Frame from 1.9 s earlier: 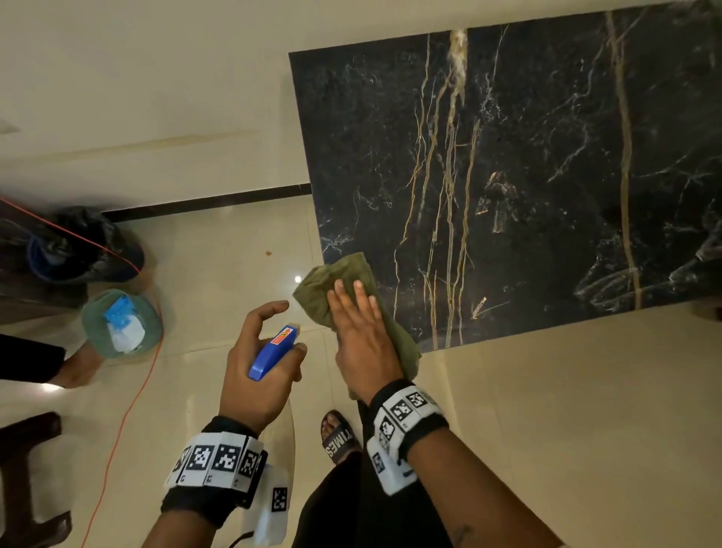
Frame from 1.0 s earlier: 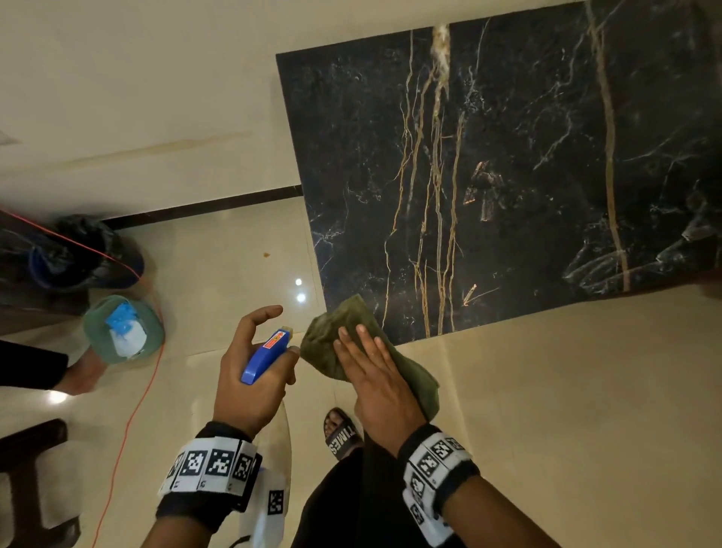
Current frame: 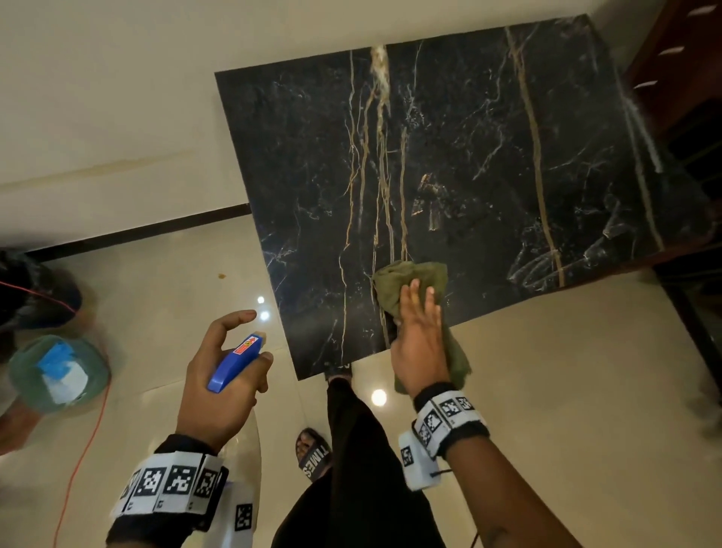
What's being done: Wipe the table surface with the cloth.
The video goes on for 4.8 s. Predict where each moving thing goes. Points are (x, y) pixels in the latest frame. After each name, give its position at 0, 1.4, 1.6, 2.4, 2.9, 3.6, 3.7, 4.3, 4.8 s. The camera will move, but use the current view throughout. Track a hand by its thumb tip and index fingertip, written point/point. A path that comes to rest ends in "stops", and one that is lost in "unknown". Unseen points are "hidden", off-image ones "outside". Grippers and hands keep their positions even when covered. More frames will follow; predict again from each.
olive green cloth: (408, 282) (440, 261) (421, 271) (462, 214) (396, 213) (409, 192) (422, 184) (414, 176) (370, 168)
clear spray bottle with blue nozzle: (236, 363) (340, 248) (345, 227) (335, 202) (315, 188) (307, 148) (304, 135) (306, 125) (312, 123)
left hand: (263, 356)/(255, 317) (363, 248)/(361, 207) (369, 226)/(363, 184) (356, 206)/(349, 173) (338, 193)/(330, 159) (328, 156)/(322, 120) (326, 144)/(321, 105) (327, 132)/(322, 95) (332, 132)/(328, 96)
right hand: (408, 330)/(411, 280) (444, 317)/(438, 265) (440, 326)/(420, 280) (467, 268)/(459, 217) (416, 263)/(397, 214) (429, 238)/(408, 196) (438, 235)/(422, 187) (431, 226)/(417, 176) (384, 218)/(367, 171)

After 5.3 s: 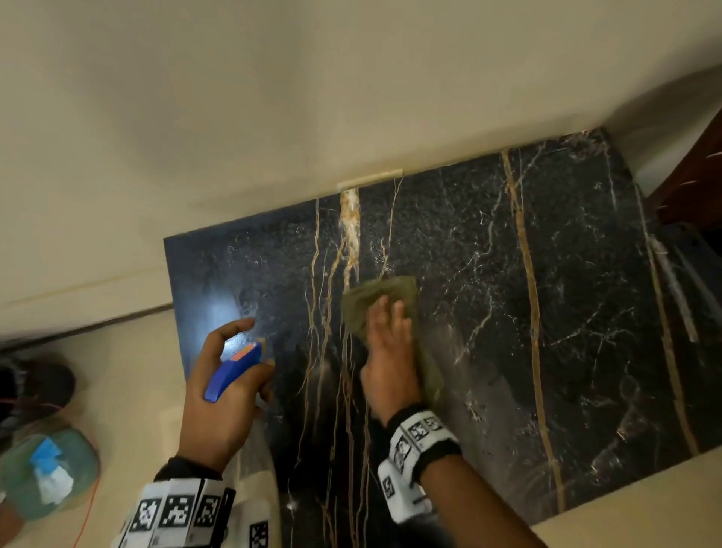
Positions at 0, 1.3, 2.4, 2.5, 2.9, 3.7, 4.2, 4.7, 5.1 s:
olive green cloth: (379, 298) (390, 237) (397, 191) (405, 185) (337, 196) (361, 277) (407, 236) (385, 207) (468, 166)
clear spray bottle with blue nozzle: (232, 371) (251, 282) (229, 297) (228, 301) (248, 309) (274, 371) (296, 273) (319, 261) (313, 263)
left hand: (263, 364)/(256, 323) (277, 282)/(271, 251) (263, 295)/(251, 260) (261, 297)/(247, 262) (275, 304)/(270, 268) (305, 367)/(299, 326) (321, 274)/(309, 234) (342, 258)/(332, 222) (337, 260)/(328, 223)
right hand: (380, 353)/(376, 303) (386, 286)/(386, 238) (400, 232)/(398, 187) (406, 222)/(409, 183) (346, 239)/(338, 195) (370, 324)/(359, 280) (424, 280)/(409, 233) (392, 252)/(385, 208) (468, 204)/(469, 164)

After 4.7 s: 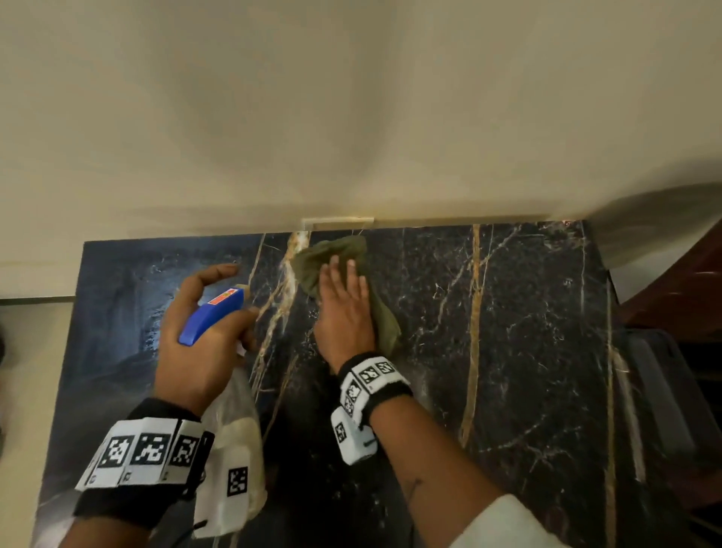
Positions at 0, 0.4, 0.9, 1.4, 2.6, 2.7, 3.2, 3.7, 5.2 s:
olive green cloth: (331, 259) (432, 233) (396, 229) (350, 269) (331, 367) (356, 361) (326, 402) (402, 410) (353, 536)
clear spray bottle with blue nozzle: (212, 315) (202, 318) (203, 331) (223, 332) (192, 450) (189, 457) (181, 520) outside outside
left hand: (244, 316)/(240, 274) (236, 317)/(233, 275) (237, 331)/(235, 287) (260, 330)/(251, 289) (225, 449)/(225, 402) (225, 456)/(223, 408) (220, 517)/(215, 463) outside/(194, 520) outside
right hand: (328, 308)/(330, 259) (424, 272)/(434, 230) (397, 274)/(400, 228) (352, 324)/(349, 271) (333, 436)/(329, 374) (361, 423)/(359, 364) (328, 475)/(328, 409) (392, 466)/(401, 411) outside/(356, 538)

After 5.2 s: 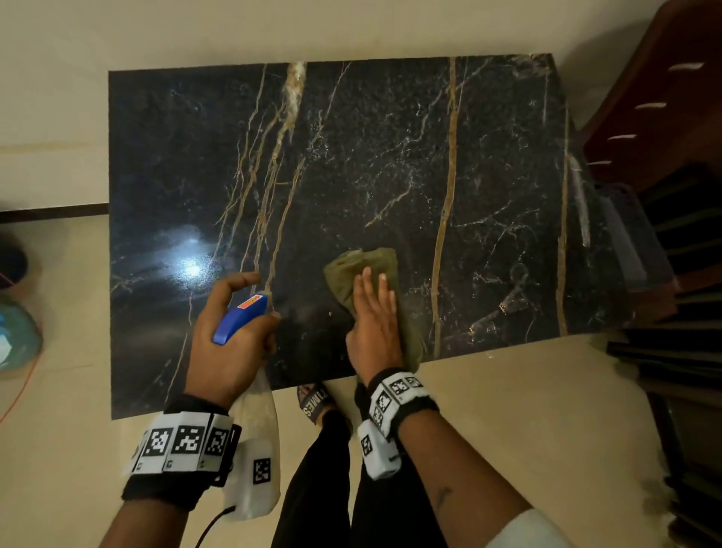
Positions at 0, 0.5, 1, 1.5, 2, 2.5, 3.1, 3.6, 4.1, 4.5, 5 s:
olive green cloth: (361, 271) (428, 272) (347, 294) (339, 303) (416, 272) (370, 333) (478, 307) (534, 299) (538, 282) (461, 293) (448, 266)
clear spray bottle with blue nozzle: (240, 318) (258, 340) (280, 363) (307, 348) (309, 340) (306, 330) (356, 326) (430, 308) (441, 302) (427, 277) (390, 230)
left hand: (266, 320)/(260, 279) (283, 342)/(277, 301) (310, 367)/(298, 320) (336, 353)/(324, 309) (332, 345)/(326, 303) (329, 335)/(325, 292) (375, 333)/(375, 293) (452, 319)/(442, 284) (464, 310)/(454, 280) (448, 286)/(444, 259) (409, 241)/(412, 213)
right hand: (364, 324)/(363, 271) (429, 320)/(430, 272) (366, 345)/(348, 295) (339, 360)/(334, 309) (440, 317)/(421, 271) (397, 378)/(365, 342) (481, 360)/(478, 308) (529, 348)/(537, 301) (532, 331)/(539, 284) (466, 343)/(458, 299) (447, 324)/(446, 270)

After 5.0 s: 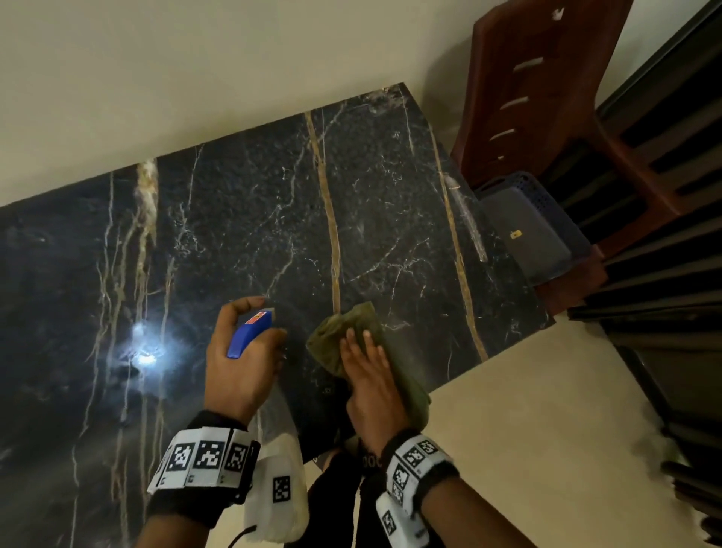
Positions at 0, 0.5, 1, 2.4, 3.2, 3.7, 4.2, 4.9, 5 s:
olive green cloth: (345, 330) (347, 313) (395, 270) (318, 259) (342, 210) (290, 216) (278, 203) (243, 219) (248, 210)
clear spray bottle with blue nozzle: (249, 332) (226, 308) (232, 283) (231, 238) (228, 214) (217, 225) (206, 221) (181, 231) (178, 230)
left hand: (277, 334)/(269, 306) (254, 312)/(245, 282) (261, 287)/(251, 257) (256, 241)/(244, 216) (253, 217)/(243, 194) (243, 225)/(229, 203) (231, 219)/(219, 202) (207, 231)/(192, 206) (204, 228)/(189, 206)
right hand: (360, 390)/(343, 336) (366, 368)/(347, 314) (399, 321)/(394, 270) (338, 308)/(315, 264) (350, 254)/(340, 211) (305, 263)/(290, 216) (288, 250)/(280, 205) (263, 265)/(243, 224) (276, 248)/(250, 215)

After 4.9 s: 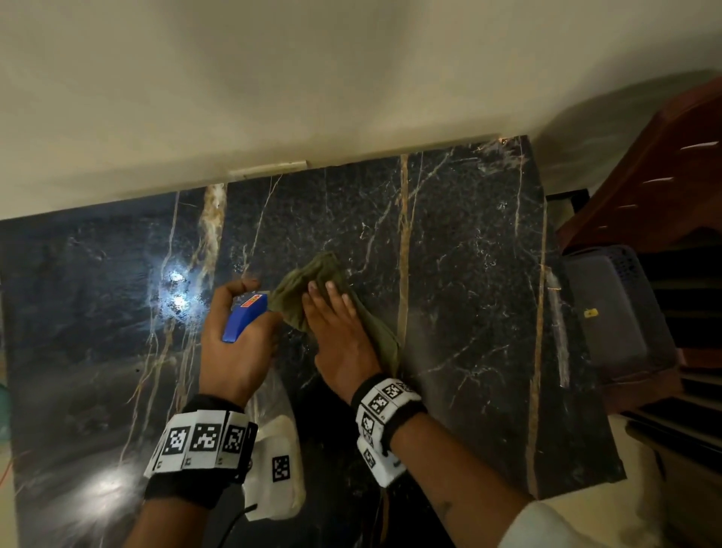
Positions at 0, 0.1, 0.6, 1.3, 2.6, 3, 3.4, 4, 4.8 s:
olive green cloth: (309, 282) (317, 276) (347, 249) (346, 222) (372, 168) (515, 140) (498, 143) (508, 162) (494, 228)
clear spray bottle with blue nozzle: (245, 316) (242, 317) (255, 320) (293, 286) (309, 259) (307, 231) (361, 198) (380, 208) (387, 273)
left hand: (272, 318)/(261, 287) (270, 317)/(258, 287) (281, 321)/(270, 292) (318, 289)/(309, 261) (336, 260)/(326, 234) (332, 234)/(325, 202) (384, 203)/(382, 173) (404, 216)/(406, 184) (411, 276)/(415, 246)
right hand: (321, 340)/(308, 290) (339, 328)/(317, 282) (358, 305)/(348, 253) (351, 278)/(345, 228) (382, 212)/(375, 166) (502, 182)/(517, 140) (500, 190)/(498, 144) (504, 210)/(510, 161) (486, 278)/(496, 227)

